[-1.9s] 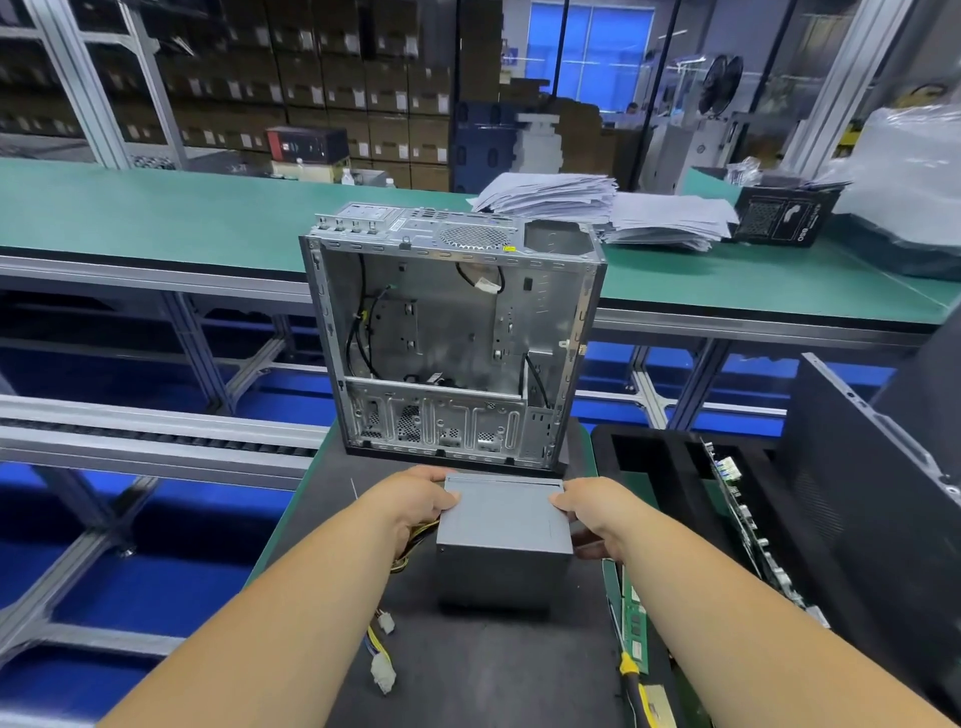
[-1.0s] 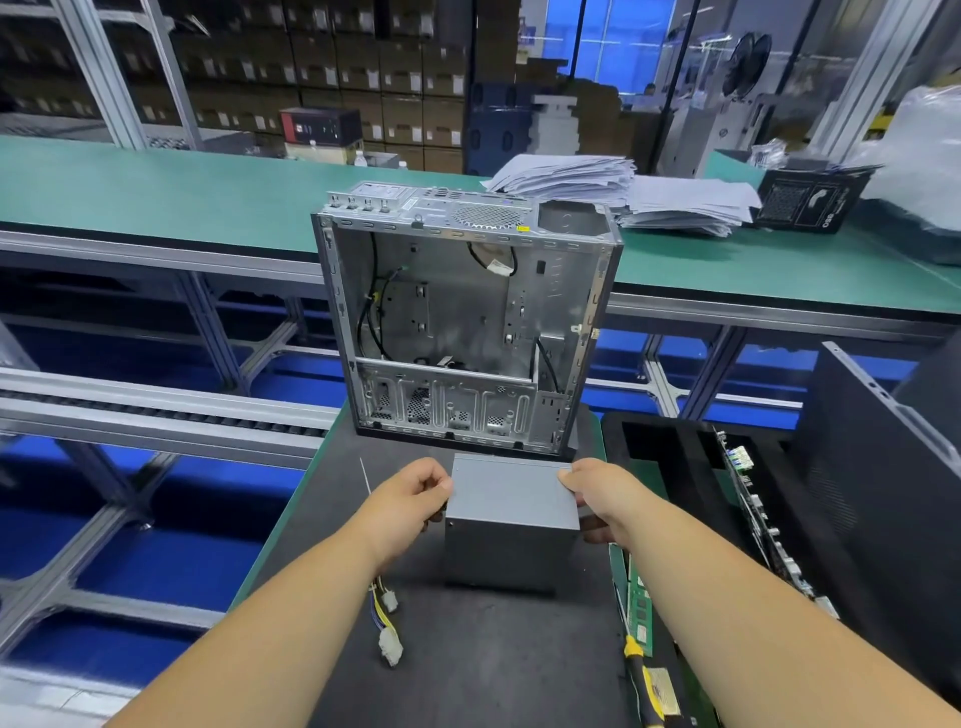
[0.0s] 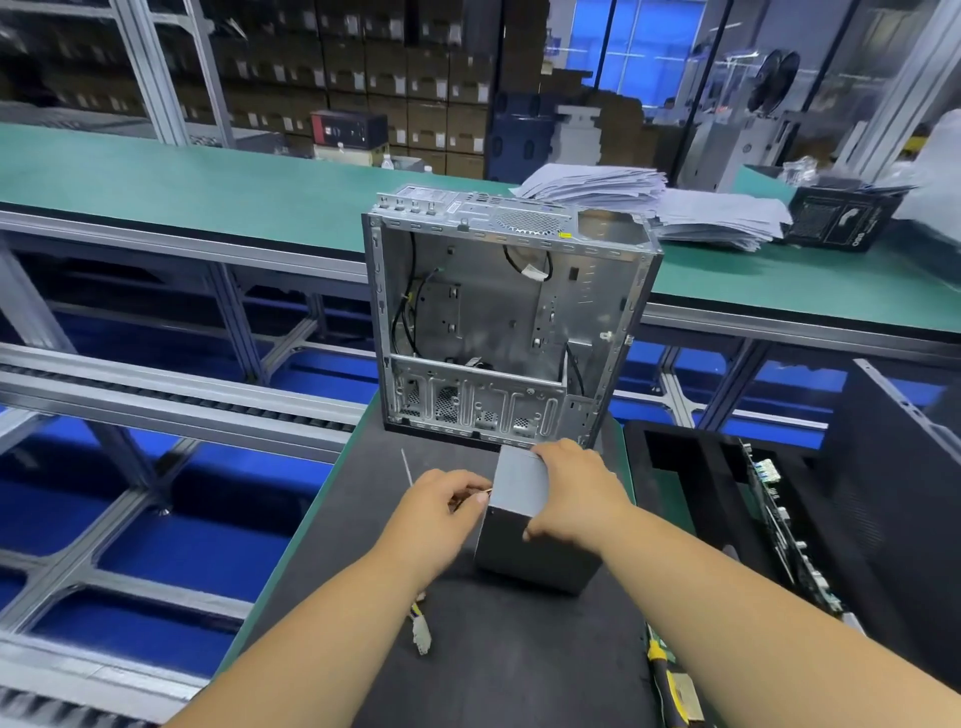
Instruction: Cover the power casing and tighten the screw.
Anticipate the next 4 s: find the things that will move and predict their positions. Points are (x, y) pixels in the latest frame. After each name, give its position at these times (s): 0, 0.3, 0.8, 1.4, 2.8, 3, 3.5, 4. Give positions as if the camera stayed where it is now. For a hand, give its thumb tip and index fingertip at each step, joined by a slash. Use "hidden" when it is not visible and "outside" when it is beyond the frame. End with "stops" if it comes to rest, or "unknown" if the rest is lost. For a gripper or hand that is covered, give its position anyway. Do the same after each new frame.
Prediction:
gray power supply unit: (535, 525) (554, 508) (546, 507) (539, 554) (534, 535) (535, 536) (542, 539) (539, 553)
left hand: (483, 494)/(493, 490) (479, 482)/(468, 489) (512, 498)/(501, 483) (556, 549)/(531, 454) (503, 555)/(497, 475) (502, 554)/(499, 476) (539, 558)/(530, 466) (536, 505)/(488, 499)
right hand: (517, 536)/(532, 448) (546, 498)/(584, 437) (575, 501)/(594, 464) (578, 478)/(590, 439) (580, 570)/(578, 484) (582, 570)/(578, 485) (596, 529)/(590, 500) (632, 486)/(616, 453)

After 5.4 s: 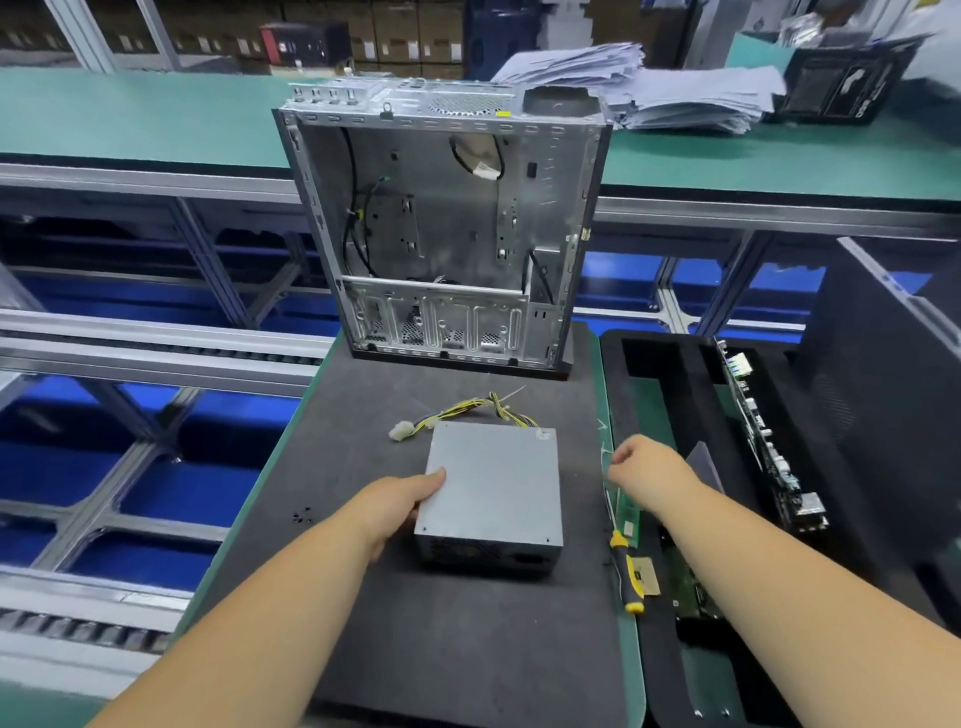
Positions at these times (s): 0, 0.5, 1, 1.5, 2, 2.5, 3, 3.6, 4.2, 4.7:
yellow and black screwdriver: (619, 546) (633, 550) (552, 402) (379, 422) (362, 408) (372, 407) (385, 387) (359, 349) (358, 351) (368, 361)
left hand: (445, 478)/(448, 502) (444, 452)/(429, 428) (366, 458)/(374, 441) (270, 492)/(278, 486) (308, 500)/(296, 501) (309, 490)/(296, 495) (315, 457)/(320, 460) (315, 392)/(321, 381) (313, 389)/(324, 380) (334, 390)/(344, 389)
right hand: (614, 472)/(615, 470) (616, 534)/(638, 529) (538, 393)/(544, 381) (399, 425)/(402, 418) (390, 411)/(388, 408) (394, 411)/(402, 406) (409, 388)/(410, 377) (399, 335)/(404, 334) (396, 339)/(400, 335) (402, 361)/(403, 327)

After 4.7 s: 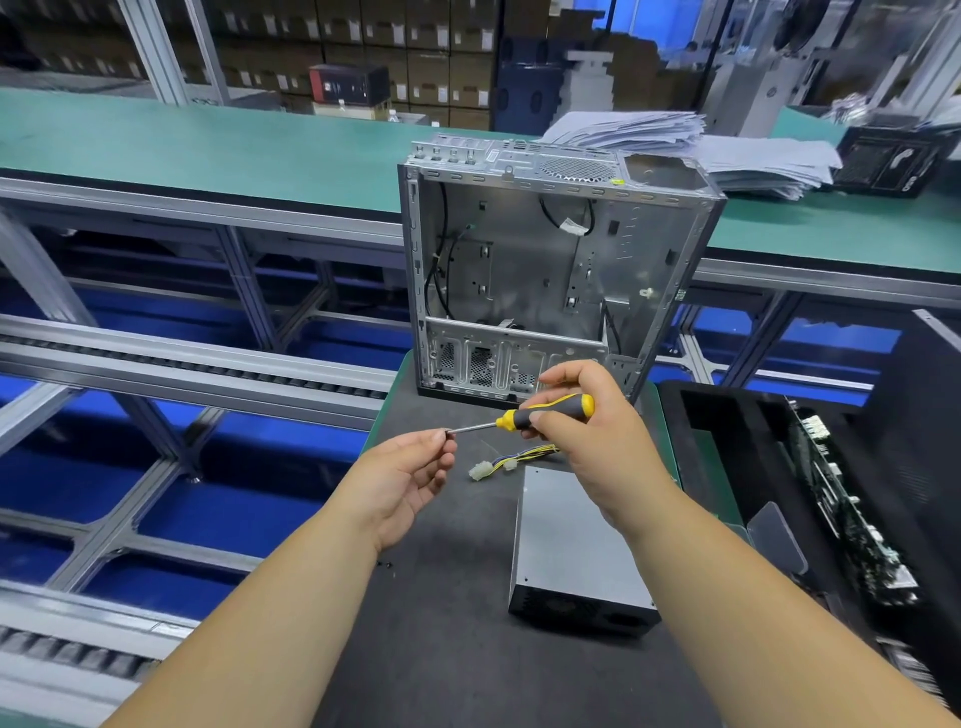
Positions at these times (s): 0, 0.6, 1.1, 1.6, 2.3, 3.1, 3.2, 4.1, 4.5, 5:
yellow and black screwdriver: (520, 419) (543, 408) (581, 405) (565, 415) (563, 419) stops
small black screw: (449, 432) (472, 439) (506, 453) (538, 466) stops
left hand: (443, 437)/(453, 436) (465, 440)/(475, 442) (525, 470)/(525, 445) (543, 483)/(537, 465) stops
right hand: (536, 417)/(539, 384) (555, 404)/(560, 377) (581, 383)/(594, 368) (562, 399)/(569, 378) (556, 409)/(565, 398) (542, 389)/(559, 387) (548, 374)/(568, 384) (551, 369)/(572, 394) (538, 384)/(534, 362) (556, 395)/(562, 387)

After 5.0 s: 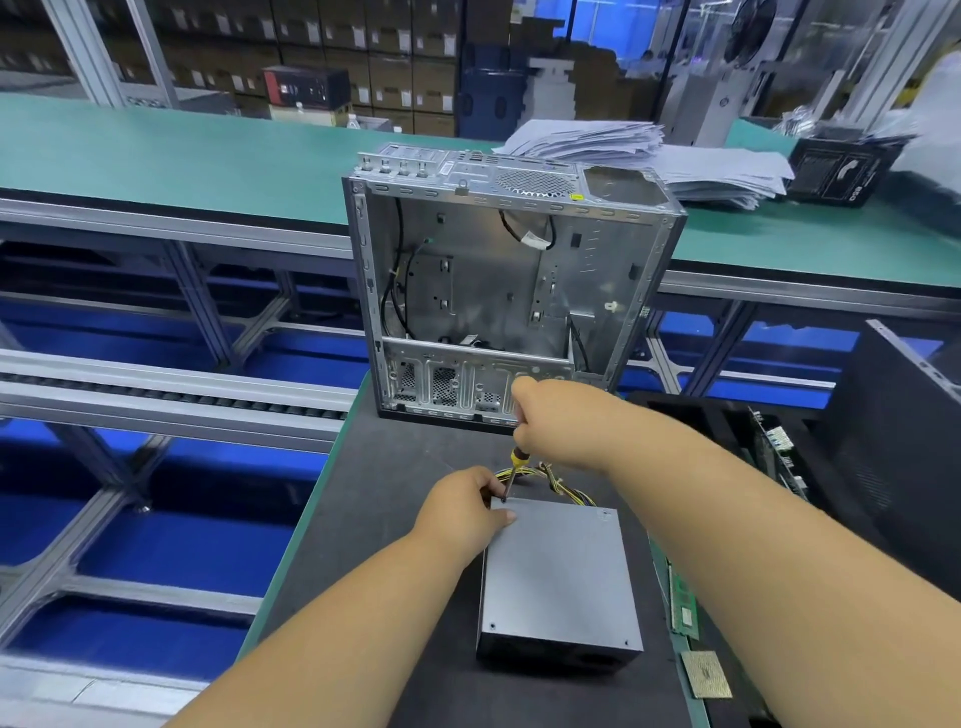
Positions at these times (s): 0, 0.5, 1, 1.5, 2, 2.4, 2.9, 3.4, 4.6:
right hand: (520, 423)/(526, 414) (525, 384)/(550, 419) (502, 408)/(522, 413) (511, 425)/(512, 414) (511, 401)/(538, 415) (513, 423)/(498, 410) (510, 393)/(554, 427) (520, 430)/(510, 428) (508, 429)/(520, 418)

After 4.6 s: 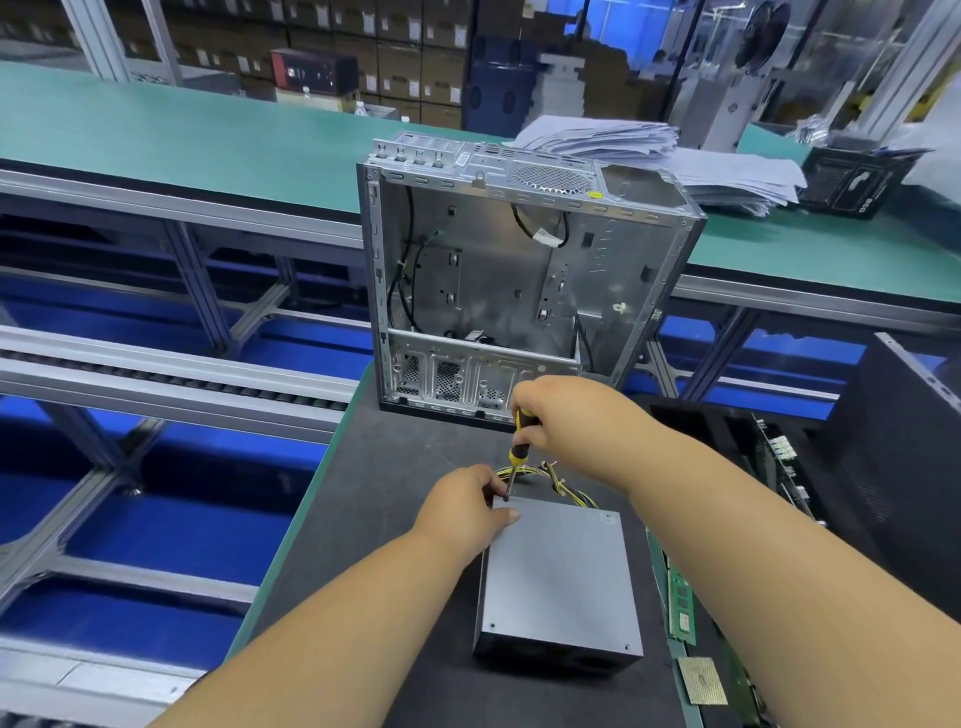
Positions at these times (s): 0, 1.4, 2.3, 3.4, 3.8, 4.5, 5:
right hand: (516, 428)/(530, 418) (518, 400)/(553, 417) (508, 394)/(558, 425) (508, 400)/(556, 422) (524, 428)/(506, 419) (516, 399)/(548, 419) (518, 430)/(522, 417)

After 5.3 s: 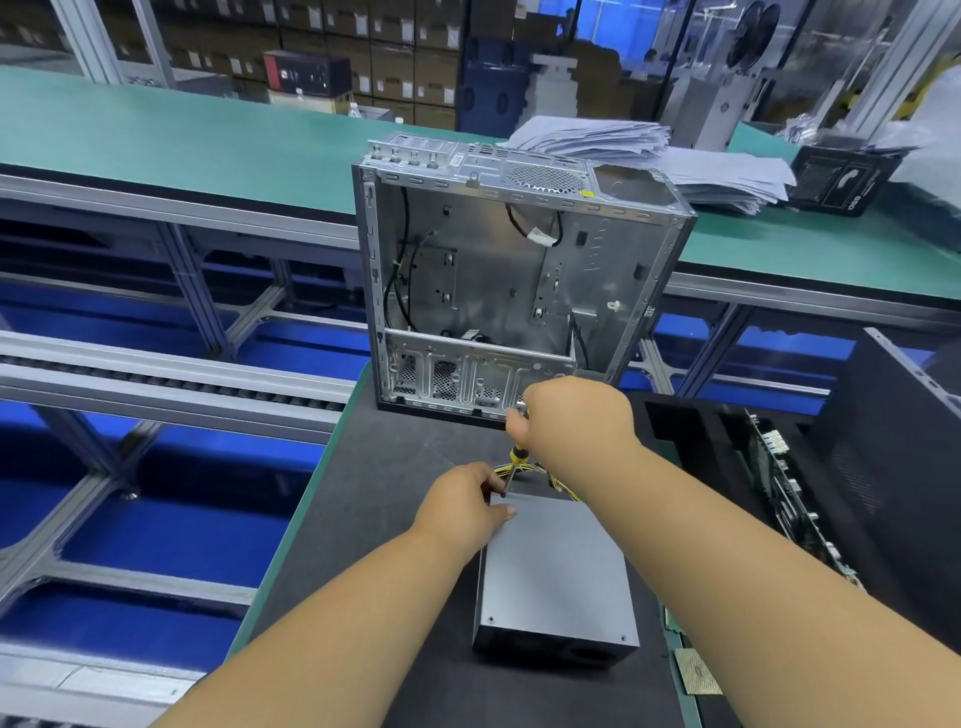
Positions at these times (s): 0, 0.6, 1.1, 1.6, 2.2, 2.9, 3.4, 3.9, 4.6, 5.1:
yellow and black screwdriver: (520, 449) (515, 445) (497, 419) (417, 454) (403, 476) (488, 442) (633, 470) (721, 484) (733, 485) (680, 485)
small black screw: hidden hidden hidden hidden (328, 600) (376, 497) (530, 475) (603, 492) (637, 507) (591, 509)
left hand: (513, 503)/(503, 489) (514, 505)/(502, 491) (431, 477)/(442, 465) (314, 569)/(325, 566) (326, 603)/(328, 595) (364, 507)/(375, 496) (520, 479)/(531, 478) (595, 498)/(604, 493) (628, 518)/(638, 505) (576, 508)/(594, 505)
right hand: (512, 402)/(544, 420) (506, 413)/(529, 414) (513, 398)/(511, 404) (445, 443)/(435, 445) (433, 461)/(420, 461) (519, 427)/(507, 430) (665, 448)/(661, 458) (752, 460)/(747, 465) (764, 464)/(761, 458) (714, 467)/(707, 468)

